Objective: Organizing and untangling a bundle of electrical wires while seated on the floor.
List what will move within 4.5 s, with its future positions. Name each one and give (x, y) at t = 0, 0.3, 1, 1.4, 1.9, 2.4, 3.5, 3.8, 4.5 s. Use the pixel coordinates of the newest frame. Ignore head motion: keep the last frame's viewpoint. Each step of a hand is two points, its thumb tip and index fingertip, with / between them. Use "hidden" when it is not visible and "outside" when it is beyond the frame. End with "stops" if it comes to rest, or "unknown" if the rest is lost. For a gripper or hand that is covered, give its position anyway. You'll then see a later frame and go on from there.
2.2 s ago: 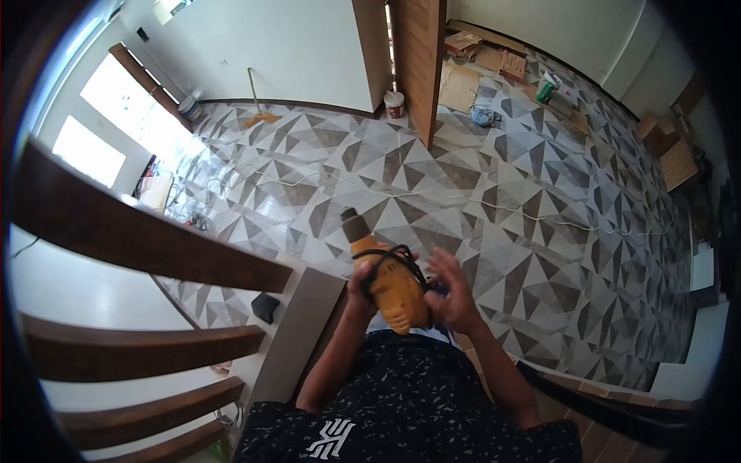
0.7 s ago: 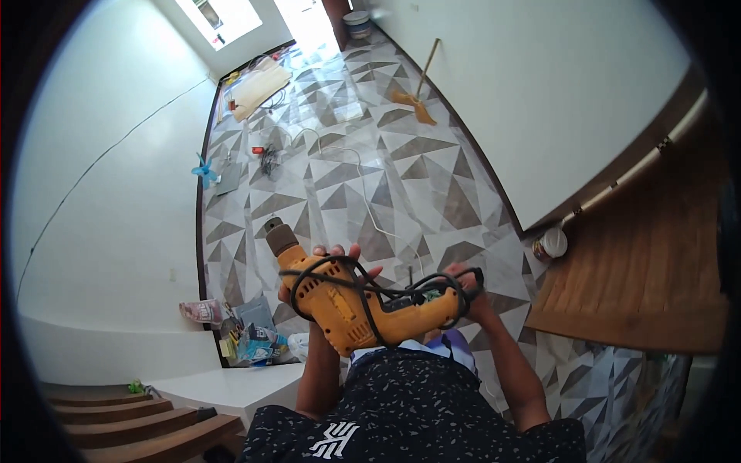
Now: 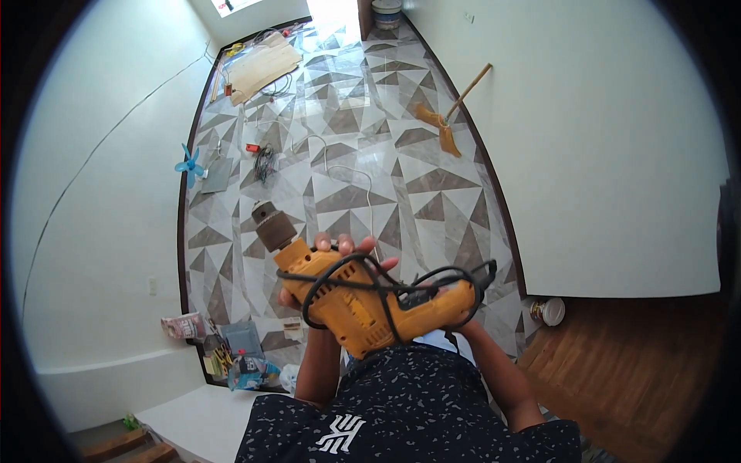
yellow electric drill with black cord: (350, 303) (362, 219) (347, 109) (292, 87) (280, 64) (317, 34) (337, 22) (324, 23) (322, 39)
left hand: (285, 299)/(323, 249) (313, 197)/(340, 157) (303, 73)/(319, 55) (247, 76)/(263, 57) (267, 55)/(270, 61) (283, 66)/(292, 63) (299, 56)/(302, 62) (302, 66)/(307, 68) (304, 83)/(313, 84)
right hand: (425, 314)/(418, 301) (418, 182)/(419, 172) (391, 122)/(378, 116) (363, 92)/(366, 78) (293, 82)/(292, 59) (324, 32)/(316, 40) (348, 14)/(334, 21) (338, 17)/(326, 23) (332, 31)/(322, 46)

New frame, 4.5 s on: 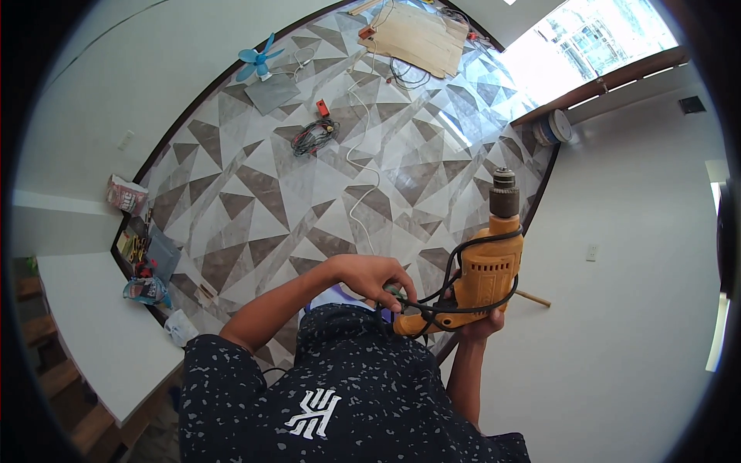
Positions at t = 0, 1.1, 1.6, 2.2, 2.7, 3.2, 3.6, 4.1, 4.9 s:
yellow electric drill with black cord: (484, 275) (467, 266) (476, 254) (521, 243) (519, 258) (489, 265) (441, 279) (464, 261) (517, 243)
left hand: (398, 311)/(406, 304) (400, 272)/(385, 257) (343, 243)/(338, 225) (378, 254)/(378, 246) (331, 102)/(343, 105) outside (375, 5)/outside (385, 239)/(391, 235) (440, 264)/(446, 250)
right hand: (497, 310)/(475, 264) (472, 304)/(463, 260) (477, 292)/(473, 254) (531, 278)/(518, 227) (523, 298)/(511, 247) (473, 287)/(465, 251) (457, 301)/(437, 265) (495, 302)/(484, 246) (541, 291)/(517, 232)

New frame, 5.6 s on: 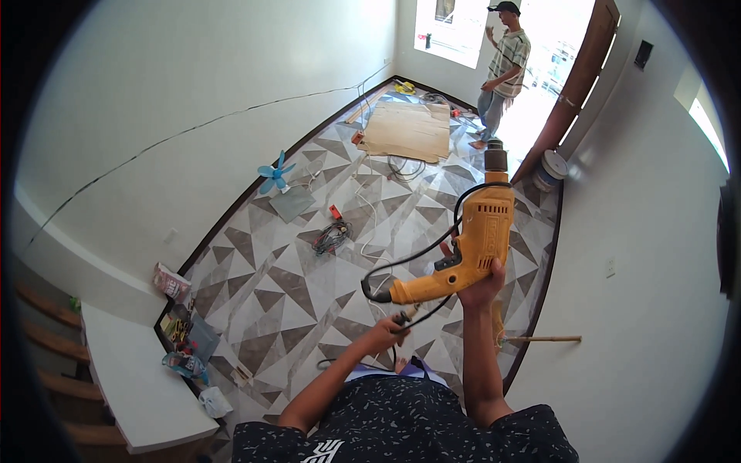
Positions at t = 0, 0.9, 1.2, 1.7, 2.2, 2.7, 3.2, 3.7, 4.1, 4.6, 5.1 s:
yellow electric drill with black cord: (482, 235) (417, 316) (419, 303) (408, 270) (461, 236) (493, 173) (469, 142) (442, 133) (430, 160) (428, 173) (419, 168)
left hand: (411, 337)/(402, 340) (198, 233)/(196, 244) (217, 371)/(206, 373) (258, 367)/(253, 366) (291, 300)/(284, 297) (374, 233)/(366, 223) (431, 164)/(425, 158) (433, 122)/(424, 133) (429, 150)/(420, 157) (434, 171)/(421, 172) (409, 174)/(403, 177)
right hand: (498, 261)/(477, 224) (451, 320)/(424, 306) (447, 317)/(415, 297) (404, 277)/(400, 258) (467, 237)/(460, 225) (507, 168)/(494, 165) (478, 132)/(469, 136) (453, 123)/(443, 129) (440, 156)/(428, 158) (435, 176)/(426, 163) (421, 171)/(415, 158)

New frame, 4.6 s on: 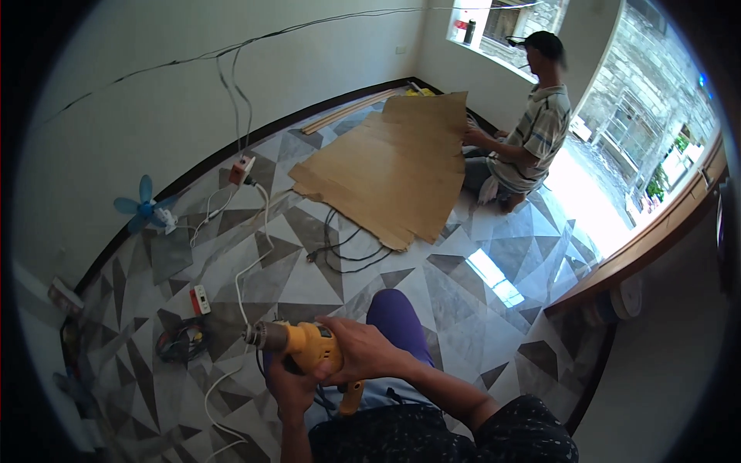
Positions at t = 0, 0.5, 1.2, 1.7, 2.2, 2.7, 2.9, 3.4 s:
yellow electric drill with black cord: (317, 351) (332, 305) (337, 301) (344, 308) (339, 295) (343, 300) stops
left hand: (324, 362)/(297, 336) (272, 324)/(262, 320) (303, 278)/(303, 276) (305, 292)/(305, 290) (264, 277)/(251, 267) (280, 301)/(273, 278) (281, 306)/(276, 291) (276, 324)/(276, 320)
right hand: (328, 376)/(317, 320) (320, 318)/(320, 270) (333, 304)/(335, 281) (340, 313)/(343, 289) (330, 290)/(339, 277) (291, 291)/(290, 282) (290, 297)/(289, 290) (299, 312)/(299, 300)

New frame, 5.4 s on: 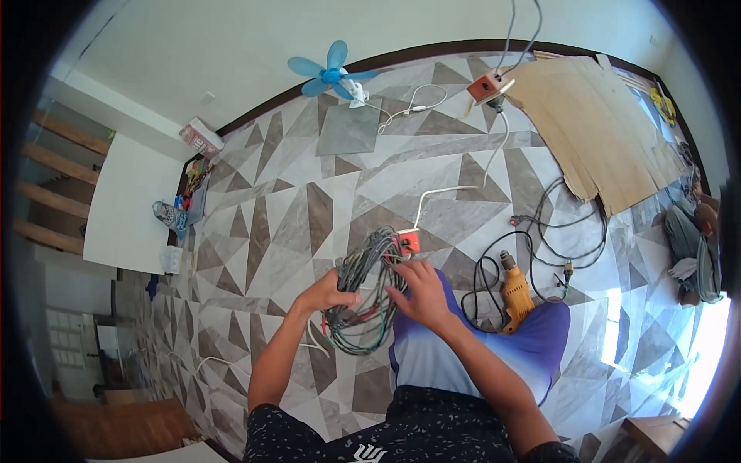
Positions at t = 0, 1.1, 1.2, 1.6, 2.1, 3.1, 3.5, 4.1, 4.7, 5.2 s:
coiled extension cord with red socket and yellow plug: (364, 293) (397, 332) (398, 330) (392, 328) (390, 336) (391, 335) (393, 338) (380, 331) (379, 328) (377, 323)
left hand: (357, 302)/(358, 290) (406, 340)/(399, 309) (405, 335)/(400, 311) (401, 333)/(405, 322) (400, 356)/(407, 331) (396, 340)/(399, 326) (399, 345)/(403, 328) (381, 334)/(390, 309) (390, 334)/(404, 306) (380, 339)/(381, 308)
right hand: (394, 283)/(397, 270) (437, 330)/(449, 337) (444, 325)/(453, 333) (455, 338)/(455, 335) (498, 336)/(493, 331) (477, 331)/(463, 332) (472, 349)/(460, 334) (470, 371)/(457, 384) (481, 375)/(457, 397) (501, 381)/(489, 392)

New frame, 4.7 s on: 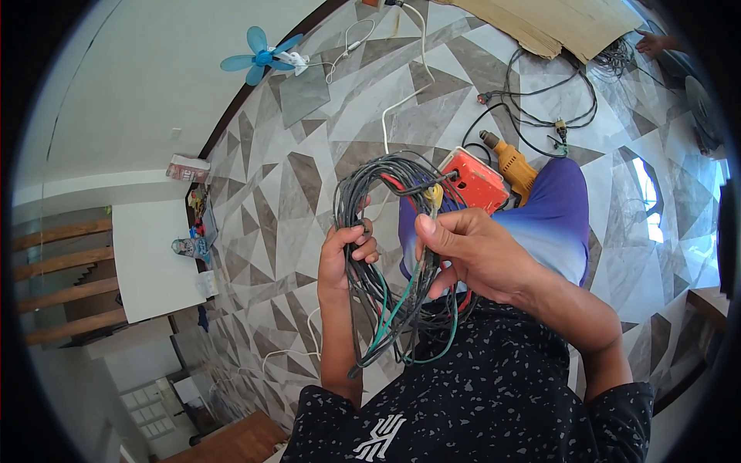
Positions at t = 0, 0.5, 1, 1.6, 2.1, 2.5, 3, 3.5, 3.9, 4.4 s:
coiled extension cord with red socket and yellow plug: (391, 252) (383, 247) (392, 236) (416, 231) (417, 226) (424, 222) (424, 225) (420, 222) (415, 226) (407, 225)
left hand: (356, 228)/(366, 199) (346, 236)/(341, 208) (365, 225)/(359, 213) (387, 197)/(384, 182) (390, 207)/(387, 185) (393, 214)/(399, 181) (404, 217)/(406, 185) (402, 211)/(393, 174) (385, 192)/(386, 181) (370, 181)/(378, 187)
right hand: (423, 215)/(420, 260) (491, 238)/(487, 259) (550, 208)/(543, 194) (551, 183)/(536, 169) (518, 169)/(500, 160) (527, 176)/(529, 152) (513, 211)/(525, 196) (497, 252)/(507, 241) (501, 268)/(504, 232) (505, 273)/(489, 266)

